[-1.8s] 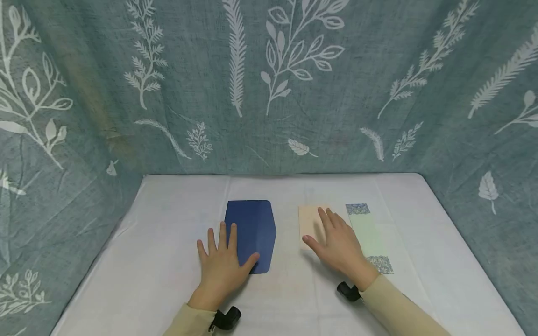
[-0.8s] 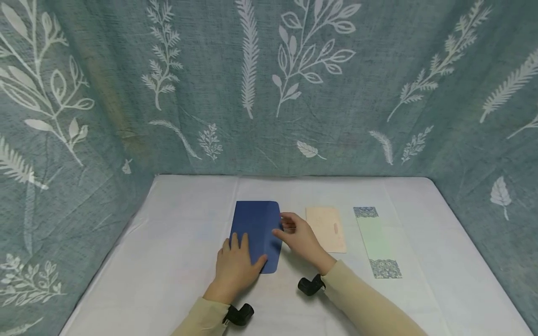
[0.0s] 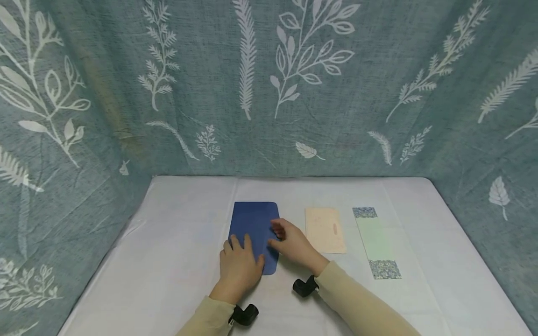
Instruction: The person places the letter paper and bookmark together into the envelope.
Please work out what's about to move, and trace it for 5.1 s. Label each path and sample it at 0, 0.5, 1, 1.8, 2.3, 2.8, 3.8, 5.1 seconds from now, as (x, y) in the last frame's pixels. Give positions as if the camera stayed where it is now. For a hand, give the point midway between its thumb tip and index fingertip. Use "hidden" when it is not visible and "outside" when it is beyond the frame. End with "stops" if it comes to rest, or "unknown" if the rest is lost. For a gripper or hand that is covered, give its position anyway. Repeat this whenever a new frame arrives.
right hand: (260, 228) (261, 228) (260, 230) (255, 232) (254, 227) (254, 225) (280, 213) (316, 214)

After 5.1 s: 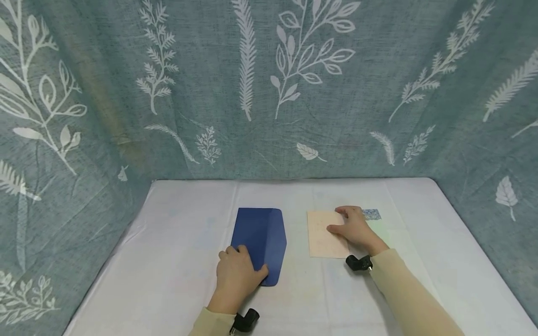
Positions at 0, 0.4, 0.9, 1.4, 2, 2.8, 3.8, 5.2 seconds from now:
cream letter paper: (328, 233) (327, 234) (327, 232) (325, 233) (327, 232) (323, 229) (292, 236) (280, 237)
right hand: (319, 216) (319, 217) (319, 216) (322, 217) (329, 210) (327, 206) (296, 211) (279, 216)

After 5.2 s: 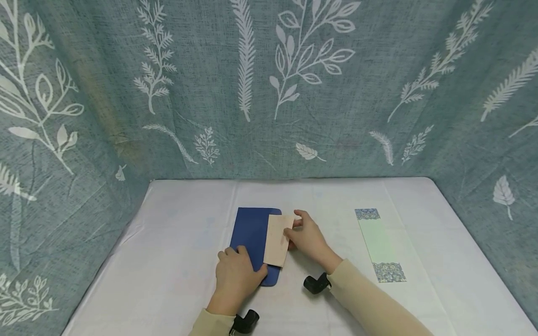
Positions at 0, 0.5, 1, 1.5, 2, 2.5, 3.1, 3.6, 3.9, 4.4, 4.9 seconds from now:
cream letter paper: (278, 240) (277, 240) (276, 238) (271, 237) stops
right hand: (278, 218) (277, 228) (276, 230) (269, 230) (261, 231) (258, 231) (259, 231) (288, 219) (314, 216) (345, 215) (361, 218)

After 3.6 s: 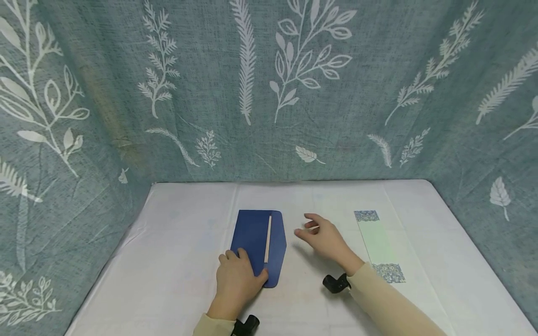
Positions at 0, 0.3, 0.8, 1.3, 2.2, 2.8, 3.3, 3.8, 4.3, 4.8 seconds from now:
pale green bookmark with patterned ends: (378, 245) (378, 245) (378, 245) (378, 245) (378, 245) (378, 243) (378, 244) (380, 240) (350, 226) (324, 219)
right hand: (288, 220) (314, 217) (344, 216) (360, 219) (364, 230) (363, 231) (365, 229) (372, 220) (352, 211) (326, 210)

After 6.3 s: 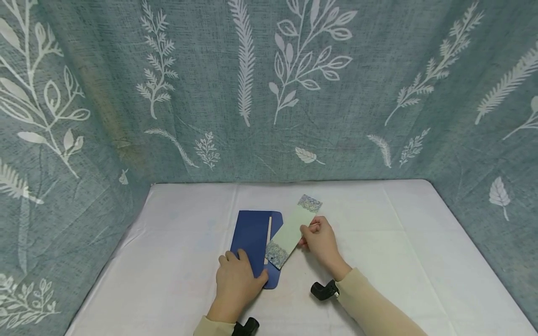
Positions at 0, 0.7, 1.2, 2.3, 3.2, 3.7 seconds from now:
pale green bookmark with patterned ends: (293, 231) (282, 245) (276, 251) (270, 251) stops
right hand: (294, 223) (282, 229) (275, 235) (268, 231) (261, 232) (259, 232)

